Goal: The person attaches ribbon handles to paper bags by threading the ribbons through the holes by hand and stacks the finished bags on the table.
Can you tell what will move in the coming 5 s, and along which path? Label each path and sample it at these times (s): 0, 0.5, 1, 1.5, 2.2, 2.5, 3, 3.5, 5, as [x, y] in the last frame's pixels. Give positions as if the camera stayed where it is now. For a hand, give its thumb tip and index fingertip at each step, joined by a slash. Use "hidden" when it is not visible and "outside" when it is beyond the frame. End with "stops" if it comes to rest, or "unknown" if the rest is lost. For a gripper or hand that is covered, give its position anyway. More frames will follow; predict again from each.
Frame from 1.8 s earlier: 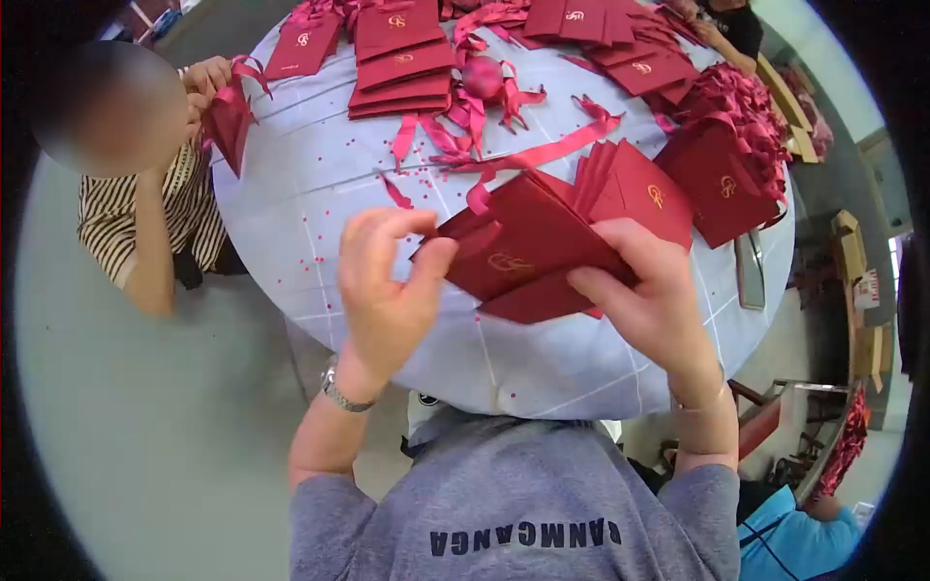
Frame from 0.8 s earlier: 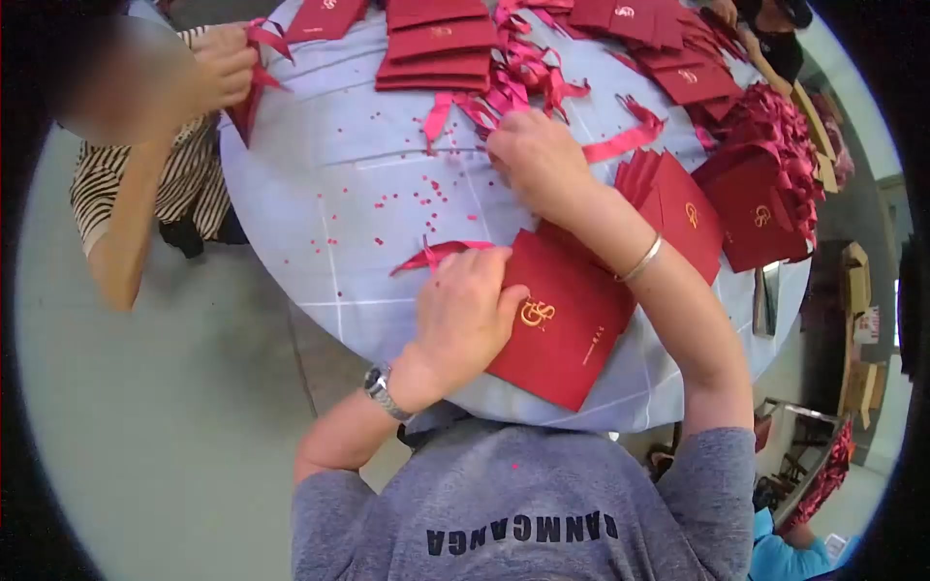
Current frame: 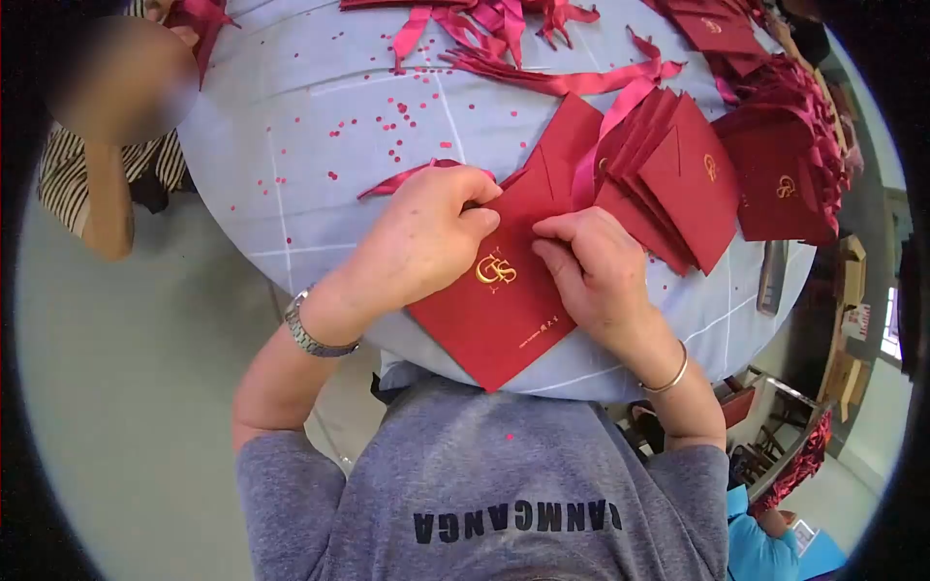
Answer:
red paper bag with gold logo: [494, 295] [493, 295] [492, 300] [493, 299] [492, 298] [493, 296] [487, 304] [485, 301] [474, 319]
pink satin ribbon: [599, 145] [591, 153] [587, 150] [584, 150] [585, 152] [585, 155] [572, 136] [582, 117] [591, 171]
right hand: [541, 245]/[543, 230] [526, 238]/[532, 228] [525, 229]/[530, 220] [518, 230]/[524, 221] [525, 244]/[541, 230] [520, 242]/[534, 230] [511, 227]/[522, 208] [499, 220]/[502, 191] [500, 273]/[511, 226]

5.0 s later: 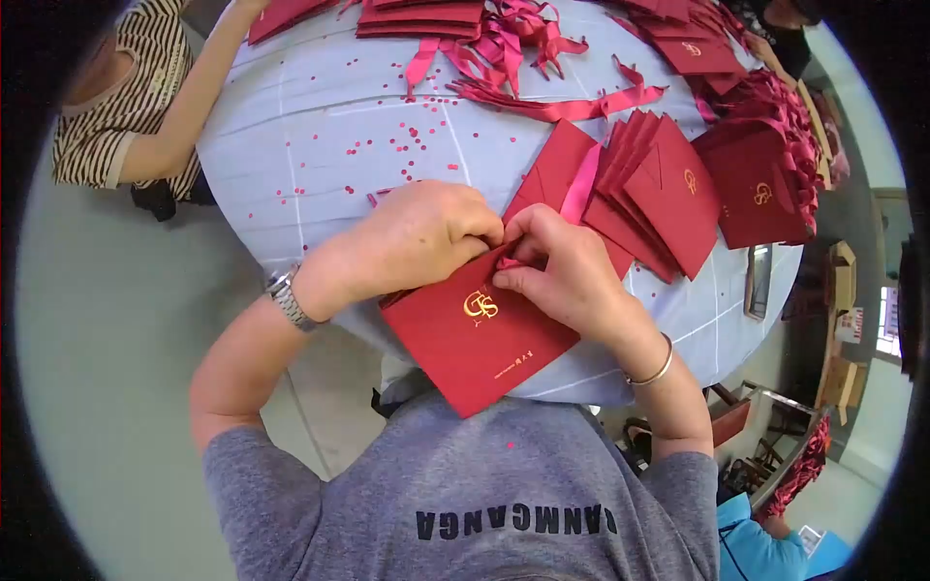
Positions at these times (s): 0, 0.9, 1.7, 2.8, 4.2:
red paper bag with gold logo: [480, 322] [473, 313] [476, 306] [465, 305] [455, 332]
pink satin ribbon: [581, 186] [571, 171] [595, 287] [504, 274] [505, 266]
left hand: [482, 245]/[490, 238] [394, 224]/[392, 197] [406, 270]/[393, 259] [408, 288]/[407, 271] [414, 291]/[414, 284]
right hand: [502, 281]/[512, 238] [510, 268]/[509, 224] [714, 402]/[686, 334] [441, 401]/[415, 376] [457, 309]/[466, 304]

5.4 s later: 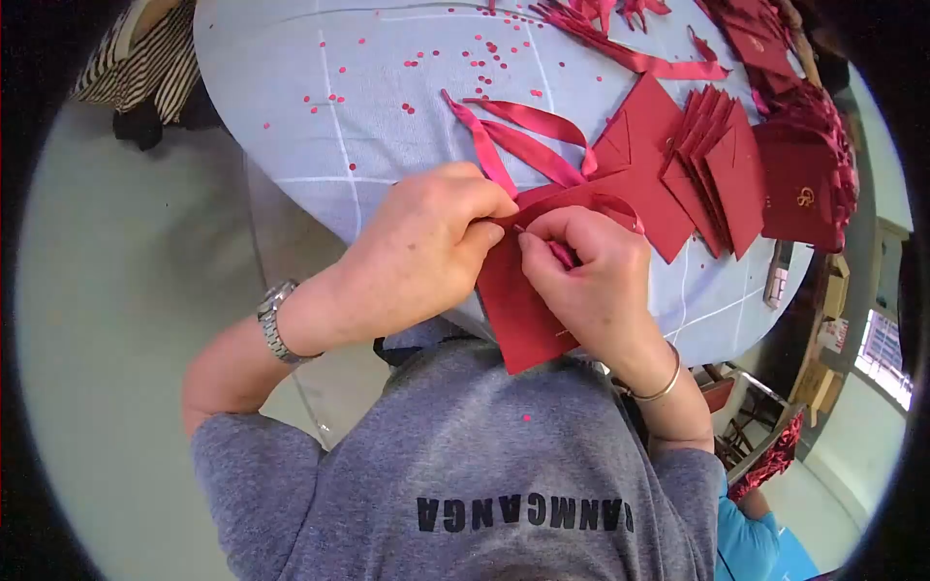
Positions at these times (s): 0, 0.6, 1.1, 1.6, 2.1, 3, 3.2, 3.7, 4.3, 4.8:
red paper bag with gold logo: [526, 286] [536, 284] [545, 274] [547, 276] [540, 280] [543, 277] [546, 278] [551, 273] stops
pink satin ribbon: [610, 208] [623, 196] [618, 181] [630, 200] stops
left hand: [490, 227]/[500, 215] [505, 213]/[513, 196] [501, 198]/[502, 191] [502, 207]/[503, 191] [497, 209]/[503, 195] [503, 200]/[504, 189] [507, 205]/[512, 194] [505, 204]/[507, 186] [516, 216]/[512, 201] [514, 214]/[510, 202]
right hand: [528, 237]/[535, 230] [533, 226]/[545, 231] [547, 211]/[554, 203] [544, 225]/[551, 218] [540, 222]/[546, 218] [545, 217]/[549, 207] [545, 216]/[549, 208] [553, 223]/[559, 219] [580, 224]/[583, 216] [551, 221]/[557, 215]

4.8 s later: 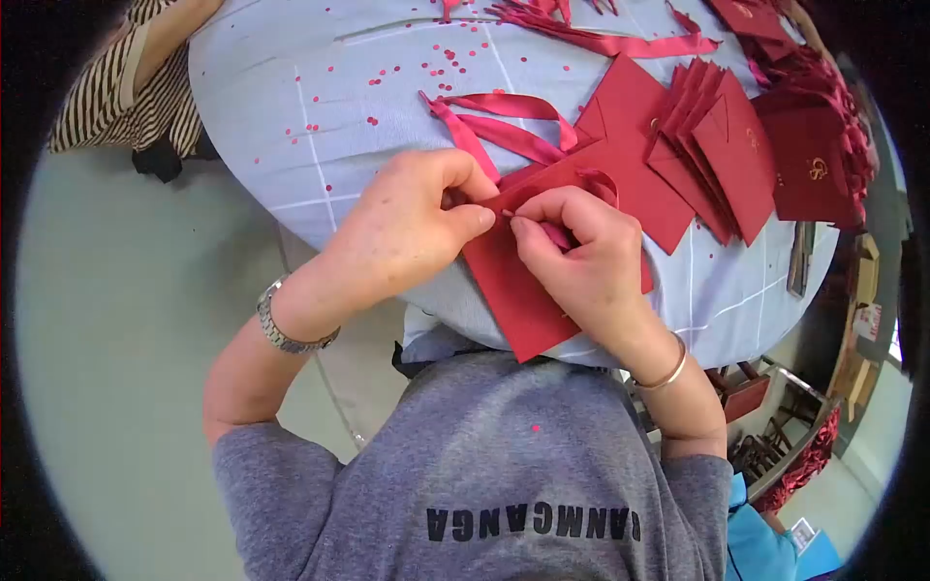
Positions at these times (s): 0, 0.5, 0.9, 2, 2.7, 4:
red paper bag with gold logo: [529, 276] [515, 293] [513, 312] [535, 237] [549, 210] [555, 207]
pink satin ribbon: [597, 183] [533, 211] [570, 183] [505, 214] [415, 153] [511, 145]
left hand: [481, 218]/[479, 207] [489, 217]/[490, 203] [489, 204]/[502, 193] [448, 191]/[457, 182] [325, 94]/[325, 83] [483, 160]/[472, 127]
right hand: [520, 221]/[525, 214] [516, 220]/[522, 196] [506, 240]/[523, 211] [582, 292]/[589, 270] [585, 284]/[606, 235] [586, 286]/[607, 239]

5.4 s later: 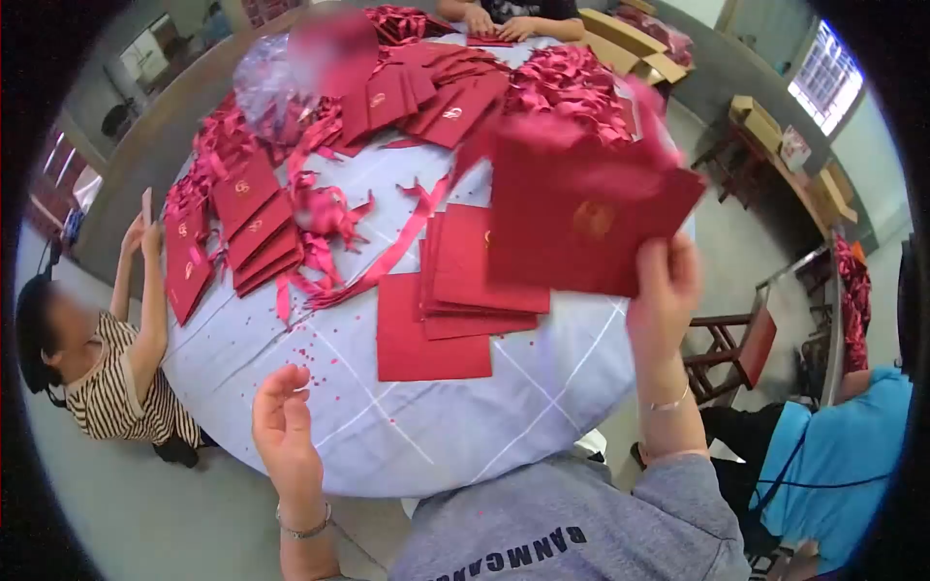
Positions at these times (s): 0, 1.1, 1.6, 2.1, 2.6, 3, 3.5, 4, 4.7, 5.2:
red paper bag with gold logo: [584, 215] [578, 195] [556, 204] [564, 202] stops
red paper bag with gold logo: [480, 261] [486, 265] [440, 293] [441, 300] [438, 307] [432, 337] [377, 355] [412, 372] [400, 374] [405, 390]
pink satin ribbon: hidden hidden hidden hidden [396, 222] [396, 222] [409, 210] [400, 227] [399, 266] [401, 275]
left hand: [295, 394]/[288, 369] [450, 297]/[424, 282] [398, 332]/[379, 311] [393, 337]/[374, 325] [390, 357]/[374, 341] [407, 344]/[400, 316] [327, 334]/[319, 329] [386, 335]/[377, 321] [376, 339]/[374, 326] [384, 355]/[392, 348]
right hand: [643, 241]/[643, 225] [607, 229]/[610, 208] [588, 233]/[594, 213] [665, 262]/[679, 242] [483, 290]/[479, 258] [456, 320]/[438, 296] [391, 174]/[396, 162] [392, 183]/[397, 184] [406, 331]/[399, 324] [410, 346]/[401, 338]

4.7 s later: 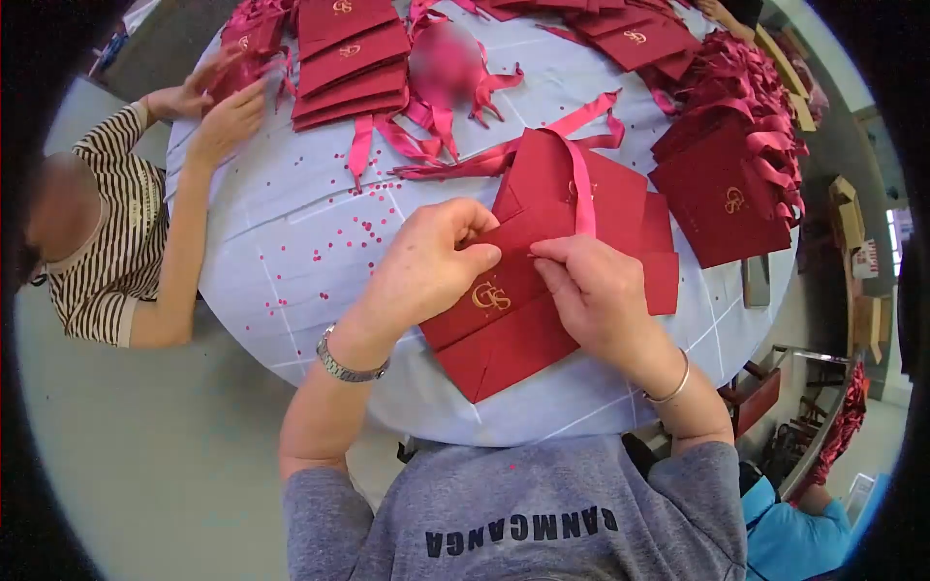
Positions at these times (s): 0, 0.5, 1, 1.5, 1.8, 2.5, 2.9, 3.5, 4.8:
red paper bag with gold logo: [501, 305] [496, 323] [497, 324] [497, 325] [497, 326] [501, 325] [500, 324] [505, 352] [509, 359]
pink satin ribbon: [583, 182] [566, 189] [568, 190] [570, 192] [568, 193] [573, 197] [570, 194] [575, 203] [488, 267]
left hand: [492, 252]/[490, 232] [489, 274]/[499, 267] [504, 282]/[507, 267] [496, 282]/[496, 264] [496, 281]/[495, 268] [501, 280]/[500, 263] [500, 279]/[497, 267] [505, 303]/[516, 273] [381, 262]/[384, 243]
right hand: [544, 263]/[543, 251] [531, 278]/[528, 265] [533, 276]/[537, 268] [529, 279]/[532, 275] [528, 276]/[529, 272] [530, 288]/[527, 280] [522, 277]/[526, 267] [530, 306]/[538, 271] [546, 313]/[547, 278]

